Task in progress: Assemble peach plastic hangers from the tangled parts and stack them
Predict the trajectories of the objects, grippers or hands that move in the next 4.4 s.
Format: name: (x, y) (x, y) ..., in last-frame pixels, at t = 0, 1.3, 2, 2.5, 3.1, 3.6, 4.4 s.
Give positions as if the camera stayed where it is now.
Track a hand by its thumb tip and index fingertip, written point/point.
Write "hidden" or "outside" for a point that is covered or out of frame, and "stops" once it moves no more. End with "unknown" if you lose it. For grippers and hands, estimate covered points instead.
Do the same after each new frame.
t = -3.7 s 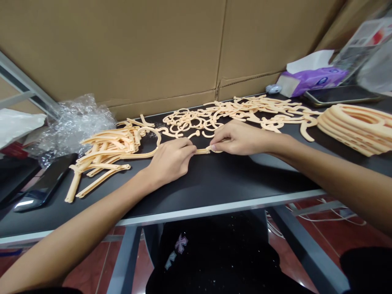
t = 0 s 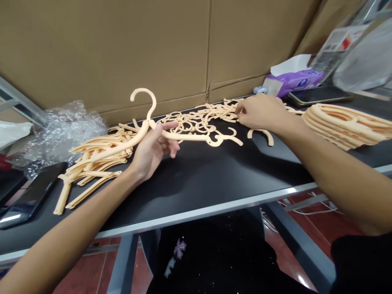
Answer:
peach plastic hanger with hook: (150, 124) (164, 131) (168, 132) (165, 130) (160, 122) (183, 79) (195, 89)
curved peach hanger end piece: hidden (193, 137) (199, 146) (188, 140) (174, 154) (154, 130) (139, 120)
left hand: (165, 121)/(180, 127) (174, 132)/(192, 133) (179, 133)/(193, 138) (176, 131)/(189, 136) (186, 151)/(178, 136) (166, 136)/(158, 124) (149, 123)/(147, 124)
right hand: (243, 116)/(238, 116) (188, 138)/(194, 147) (187, 141)/(195, 143) (184, 149)/(196, 154) (191, 155)/(197, 160) (208, 117)/(208, 118) (220, 106)/(223, 112)

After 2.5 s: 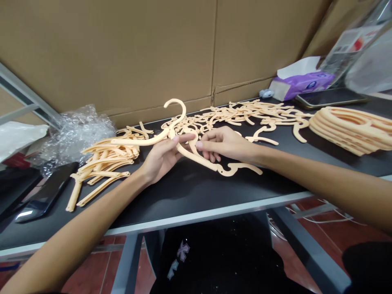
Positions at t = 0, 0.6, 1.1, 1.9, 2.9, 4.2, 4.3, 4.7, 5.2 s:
peach plastic hanger with hook: (171, 133) (167, 125) (189, 84) (201, 93) (195, 109) (213, 118) (214, 117) (215, 119) (215, 122)
curved peach hanger end piece: (193, 143) (179, 156) (161, 132) (146, 123) (158, 138) (172, 150) (170, 148) (169, 136) (170, 136)
left hand: (182, 134)/(195, 138) (191, 153)/(183, 138) (172, 138)/(165, 127) (156, 126)/(153, 126) (166, 141)/(165, 143) (182, 153)/(169, 162) (182, 151)/(167, 160) (186, 147)/(171, 140) (176, 139)/(170, 144)
right hand: (190, 152)/(201, 156) (196, 158)/(202, 162) (213, 120)/(213, 121) (225, 109)/(228, 115) (222, 116)/(223, 120) (205, 123)/(205, 119) (206, 123)/(207, 119) (208, 124)/(209, 122) (210, 131)/(213, 130)

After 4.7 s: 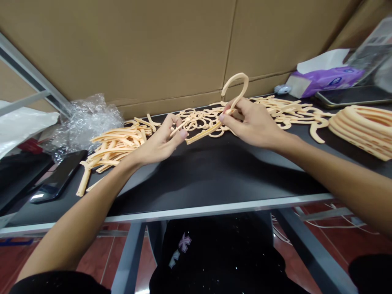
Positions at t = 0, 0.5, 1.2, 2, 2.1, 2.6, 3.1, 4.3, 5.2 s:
peach plastic hanger with hook: (227, 113) (227, 116) (227, 118) (226, 121) (227, 121) (226, 122) (227, 123) (225, 123) (229, 113)
curved peach hanger end piece: (178, 128) (180, 127) (187, 143) (175, 153) (174, 153) (175, 155) (175, 153) (182, 150) hidden
left hand: (196, 140)/(180, 132) (187, 130)/(179, 137) (190, 142)/(186, 147) (187, 149)/(184, 154) (186, 150)/(183, 155) (186, 152)/(186, 156) (186, 150)/(180, 156) (180, 148)/(176, 157) (190, 145)/(193, 132)
right hand: (219, 118)/(220, 116) (220, 125)/(223, 124) (221, 126)/(224, 128) (220, 128)/(224, 131) (221, 129)/(224, 132) (221, 128)/(224, 131) (222, 129)/(222, 131) (222, 129)/(222, 133) (218, 117)/(221, 118)

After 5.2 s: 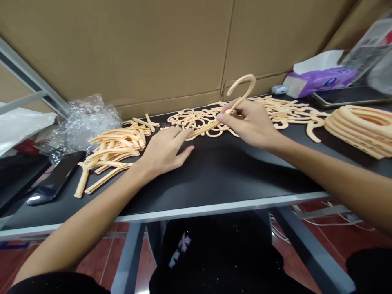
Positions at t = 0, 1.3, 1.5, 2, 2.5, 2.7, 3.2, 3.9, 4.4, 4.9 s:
peach plastic hanger with hook: (227, 113) (230, 110) (229, 113) (234, 110) (231, 116) (233, 117) (230, 115) (240, 97) (262, 135) (254, 123)
curved peach hanger end piece: hidden (178, 134) (182, 137) (184, 139) (182, 141) (183, 141) (180, 139) (180, 141) (183, 151) (180, 145)
left hand: (189, 145)/(192, 132) (185, 133)/(183, 133) (186, 134)/(179, 151) (189, 135)/(185, 154) (183, 143)/(174, 149) (184, 144)/(175, 149) (183, 142)/(174, 151) (191, 144)/(182, 156) (195, 159)/(189, 166) (191, 152)/(184, 161)
right hand: (217, 117)/(219, 118) (223, 112)/(219, 115) (222, 116)/(219, 118) (225, 113)/(220, 116) (219, 124)/(220, 124) (220, 124)/(221, 126) (219, 120)/(220, 121) (210, 131)/(211, 138) (201, 148)/(215, 155) (200, 143)/(211, 151)

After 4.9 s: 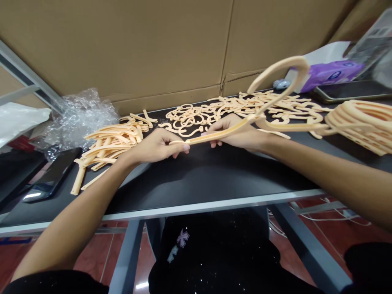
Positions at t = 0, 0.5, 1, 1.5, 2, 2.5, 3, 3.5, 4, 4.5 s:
peach plastic hanger with hook: (254, 119) (241, 115) (241, 132) (239, 129) (245, 126) (242, 125) (242, 124) (240, 124) (238, 125) (234, 129)
curved peach hanger end piece: (177, 142) (172, 137) (177, 141) (184, 140) (187, 141) (180, 144) (180, 140) (181, 137) (184, 145) (184, 145)
left hand: (189, 148)/(182, 158) (181, 139)/(170, 149) (181, 143)/(177, 148) (181, 142)/(173, 149) (186, 143)/(175, 149) (187, 146)/(175, 151) (186, 148)/(174, 150) (182, 141)/(174, 149) (183, 148)/(182, 152) (182, 146)/(178, 154)
right hand: (198, 140)/(209, 148) (194, 137)/(192, 143) (190, 136)/(193, 143) (192, 136)/(194, 137) (196, 133)/(198, 138) (192, 132)/(194, 134) (190, 131)/(192, 132) (192, 132)/(195, 133) (190, 135)/(194, 137) (188, 137)/(192, 140)

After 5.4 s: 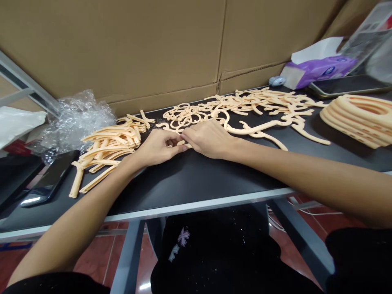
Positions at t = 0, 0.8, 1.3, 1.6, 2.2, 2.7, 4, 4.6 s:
peach plastic hanger with hook: (228, 127) (208, 82) (214, 98) (213, 99) (209, 106) (208, 107) (203, 114) (203, 115)
curved peach hanger end piece: (181, 143) (156, 118) (171, 127) (166, 127) (170, 139) (169, 143) stops
left hand: (188, 148)/(179, 152) (164, 117)/(163, 124) (176, 129)/(172, 133) (171, 128)/(164, 139) (172, 140)/(173, 142) (173, 141)/(175, 143) (171, 144)/(173, 151) (171, 145)/(170, 151)
right hand: (186, 137)/(188, 138) (177, 126)/(183, 133) (193, 103)/(195, 113) (193, 108)/(193, 117) (192, 118)/(194, 124) (193, 119)/(194, 123) (190, 122)/(192, 126) (191, 121)/(192, 126)

